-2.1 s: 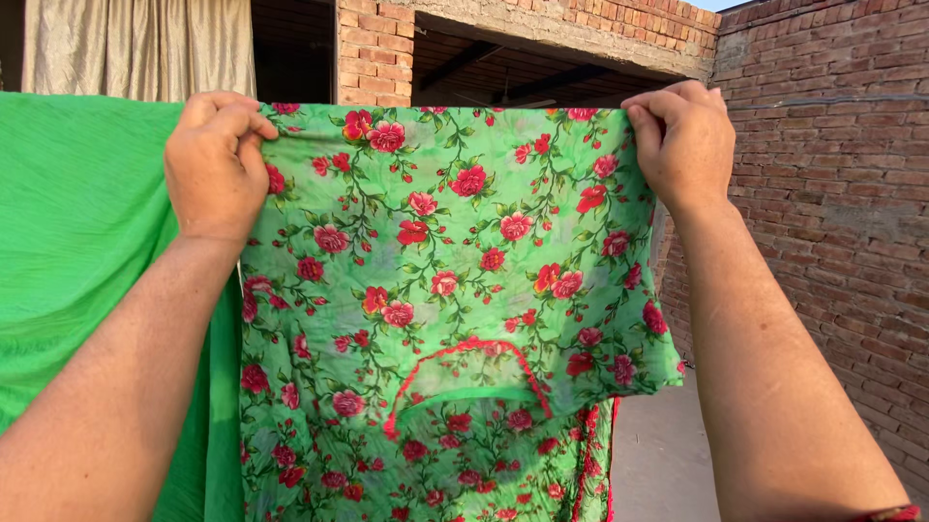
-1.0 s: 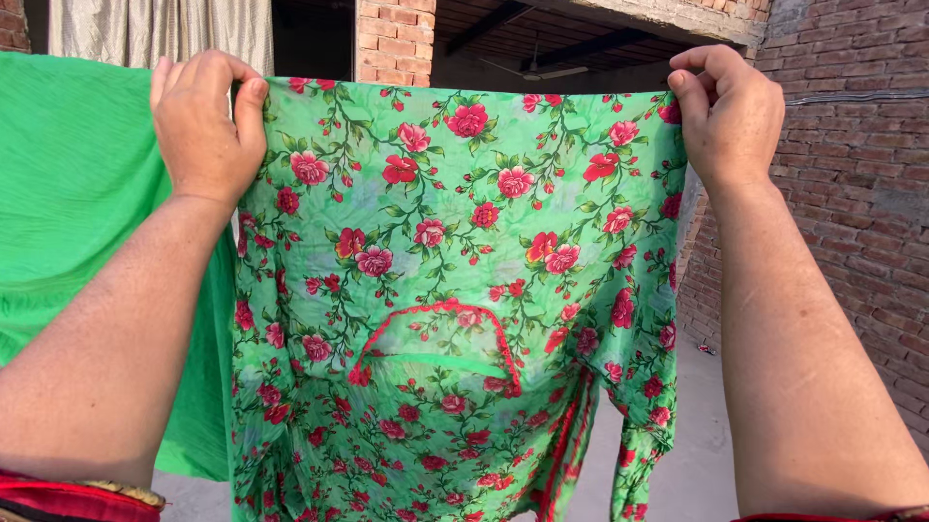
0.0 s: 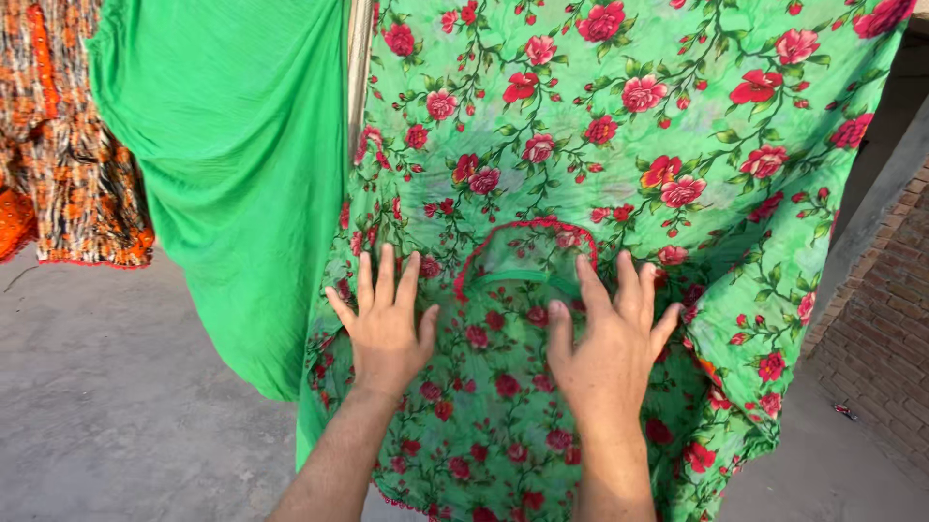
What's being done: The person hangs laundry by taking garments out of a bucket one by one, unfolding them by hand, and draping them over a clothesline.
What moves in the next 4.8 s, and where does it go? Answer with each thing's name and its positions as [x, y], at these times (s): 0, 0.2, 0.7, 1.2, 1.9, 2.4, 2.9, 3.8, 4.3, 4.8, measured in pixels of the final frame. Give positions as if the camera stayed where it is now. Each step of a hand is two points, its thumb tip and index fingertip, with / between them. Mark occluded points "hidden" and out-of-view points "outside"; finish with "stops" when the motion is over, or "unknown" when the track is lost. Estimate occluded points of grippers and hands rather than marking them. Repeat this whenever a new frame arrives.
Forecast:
left hand: [436, 308]/[413, 254] [415, 334]/[399, 272] outside unknown
right hand: [556, 308]/[583, 260] [496, 320]/[515, 262] [63, 394]/[97, 294] unknown

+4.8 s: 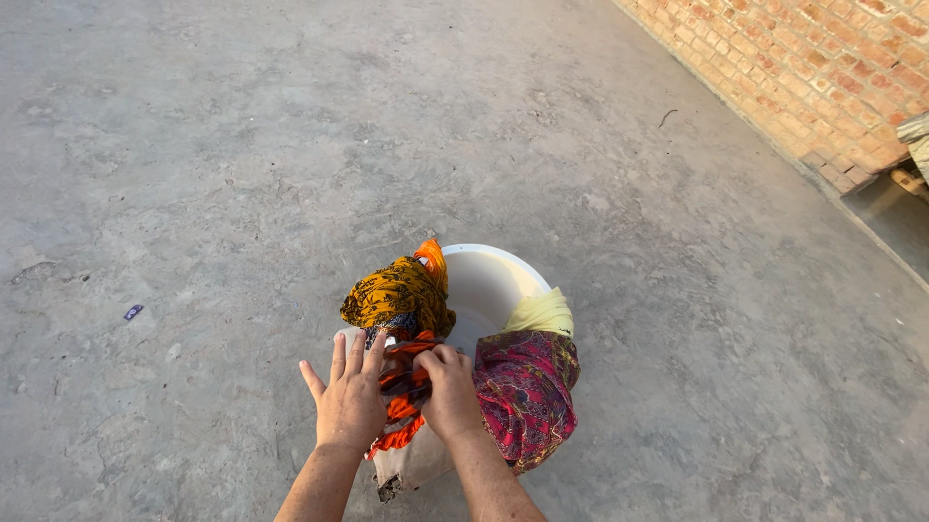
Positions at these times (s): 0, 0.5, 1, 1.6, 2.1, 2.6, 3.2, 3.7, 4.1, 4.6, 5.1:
plain orange trousers: [398, 423] [441, 394] [503, 299] [632, 249] [613, 331] [521, 344] [494, 348] [503, 343] [550, 342] [701, 375] outside
dark garment with orange patches: [409, 370] [447, 334] [540, 245] [803, 238] [758, 266] [654, 391] [577, 424] [565, 468] stops
left hand: [368, 391]/[378, 338] [412, 335]/[400, 294] [536, 353]/[522, 340] [756, 370]/[720, 263] [667, 379]/[666, 293] [565, 361]/[528, 286] [524, 350]/[491, 296] [534, 348]/[496, 292] [568, 376]/[579, 310] [680, 373]/[662, 341] outside/[872, 437]
right hand: [434, 397]/[418, 367] [483, 356]/[479, 315] [567, 273]/[605, 234] [747, 298]/[827, 247] [703, 320]/[701, 286] [620, 333]/[647, 326] [573, 387]/[601, 365] [565, 372]/[570, 346] [644, 328]/[592, 324] [885, 407]/[886, 364] outside

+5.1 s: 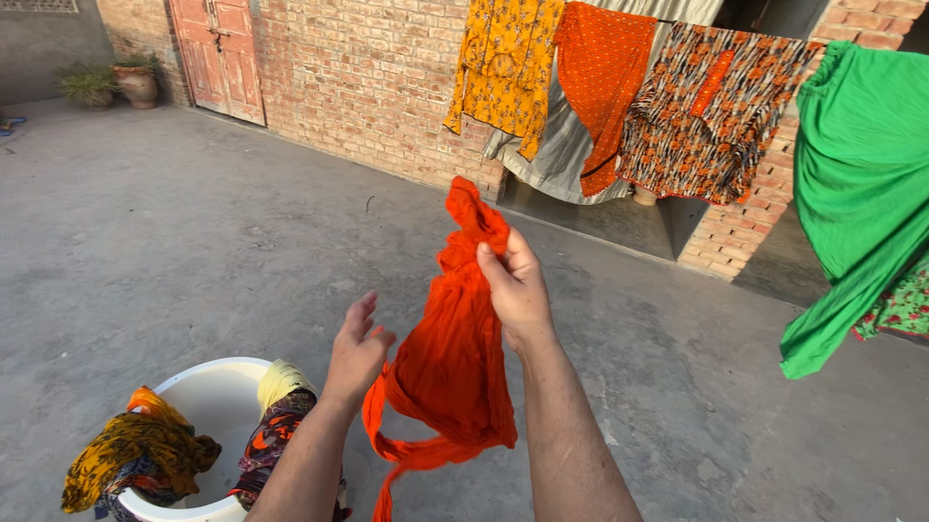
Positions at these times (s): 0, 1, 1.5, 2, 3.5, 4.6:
plain orange trousers: [454, 362] [558, 374] [639, 390] [661, 473] outside outside
left hand: [390, 334]/[373, 296] [499, 228]/[476, 204] [597, 340]/[630, 270] [578, 413]/[687, 352] [808, 355]/[790, 337] outside
right hand: [482, 246]/[477, 222] [731, 366]/[720, 362] [853, 313]/[867, 294] [842, 428]/[798, 390] outside outside

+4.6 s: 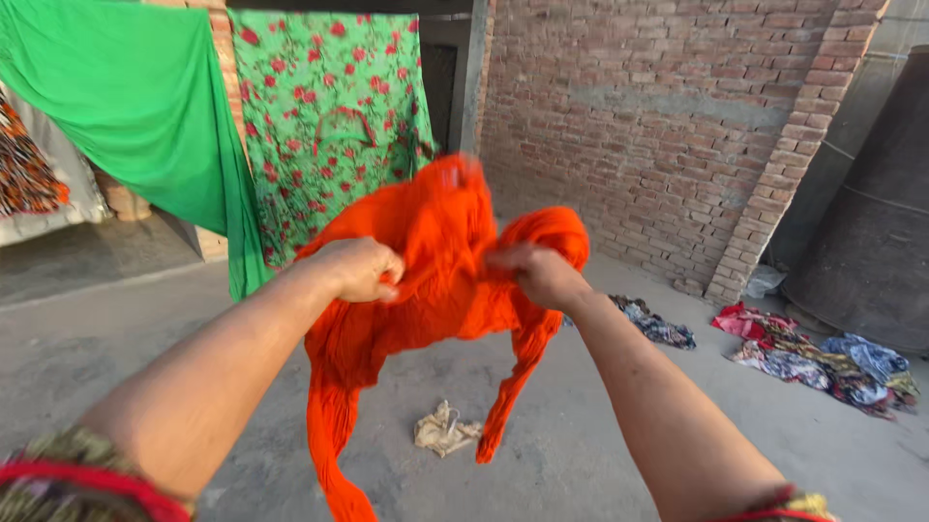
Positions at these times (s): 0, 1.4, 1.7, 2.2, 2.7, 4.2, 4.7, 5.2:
plain orange trousers: [428, 283] [508, 188] [525, 163] [505, 158] [532, 136] [531, 85] [512, 64] [510, 79]
left hand: [396, 259]/[386, 249] [451, 91]/[445, 82] [468, 97]/[474, 87] [471, 87]/[480, 83] [523, 150]/[506, 132] [490, 34]/[501, 22] outside [456, 4]/[449, 6]
right hand: [522, 275]/[485, 257] [622, 155]/[624, 132] [618, 130]/[610, 128] [590, 120]/[587, 121] [538, 87]/[550, 57] [599, 78]/[618, 78] [579, 39]/[601, 38] [517, 8]/[510, 3]

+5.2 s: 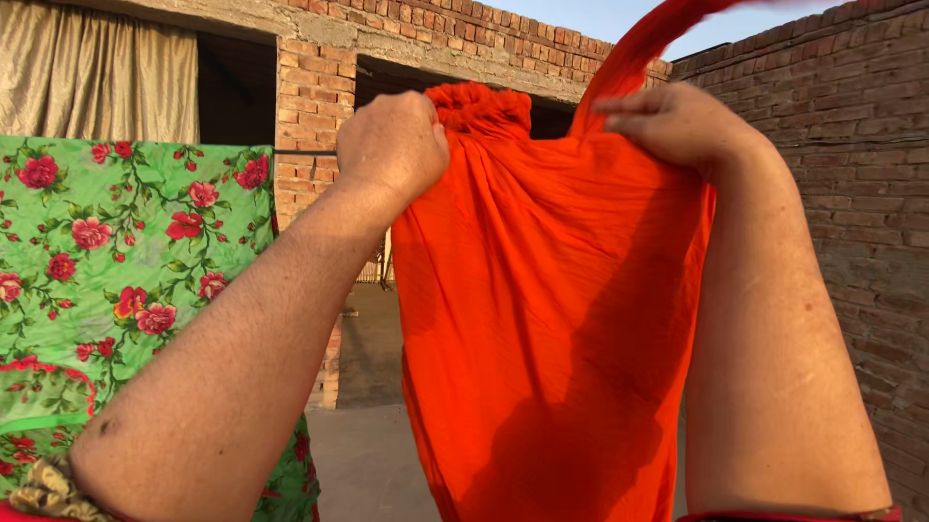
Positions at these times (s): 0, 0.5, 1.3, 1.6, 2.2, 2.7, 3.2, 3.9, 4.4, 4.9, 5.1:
plain orange trousers: [544, 312] [463, 309] [464, 305] [490, 321] [456, 316] [440, 376] [440, 376] [481, 373] [425, 348] [417, 367] [401, 364]
left hand: [435, 123]/[427, 129] [344, 113]/[330, 109] [351, 141]/[337, 137] [339, 130]/[328, 143] [293, 108]/[271, 110] [318, 182]/[253, 112] [356, 455]/[348, 403] outside outside/[457, 512] outside outside
right hand: [613, 125]/[601, 116] [680, 130]/[684, 120] [701, 88]/[699, 97] [624, 110]/[624, 81] [597, 119]/[601, 94] [581, 204]/[578, 157] [598, 260]/[597, 221] [616, 512]/[622, 498] outside/[564, 517] outside outside

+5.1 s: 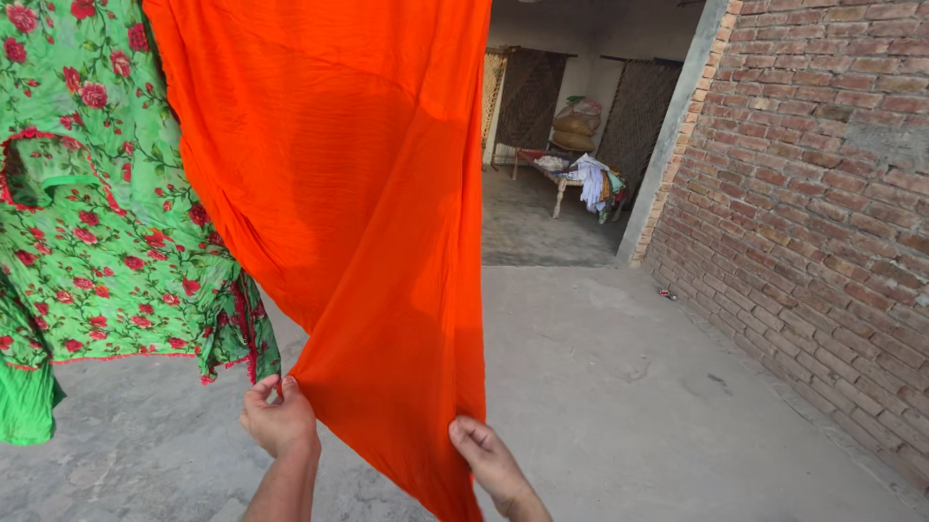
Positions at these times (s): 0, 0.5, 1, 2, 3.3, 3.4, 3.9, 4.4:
plain orange trousers: [356, 210] [363, 209] [354, 198] [361, 203] [400, 206] [394, 208] [356, 219] [357, 230]
left hand: [291, 370]/[283, 375] [404, 357]/[396, 336] [434, 384]/[414, 346] [428, 350]/[428, 336] [391, 293]/[396, 313] [376, 301]/[377, 320] [321, 299]/[315, 314] [338, 309]/[331, 323]
right hand: [447, 426]/[443, 442] [486, 416]/[484, 402] [496, 411]/[504, 391] [544, 417]/[502, 403] [745, 432]/[743, 421] [782, 419]/[785, 416] [666, 414]/[672, 419] [633, 434]/[633, 435]

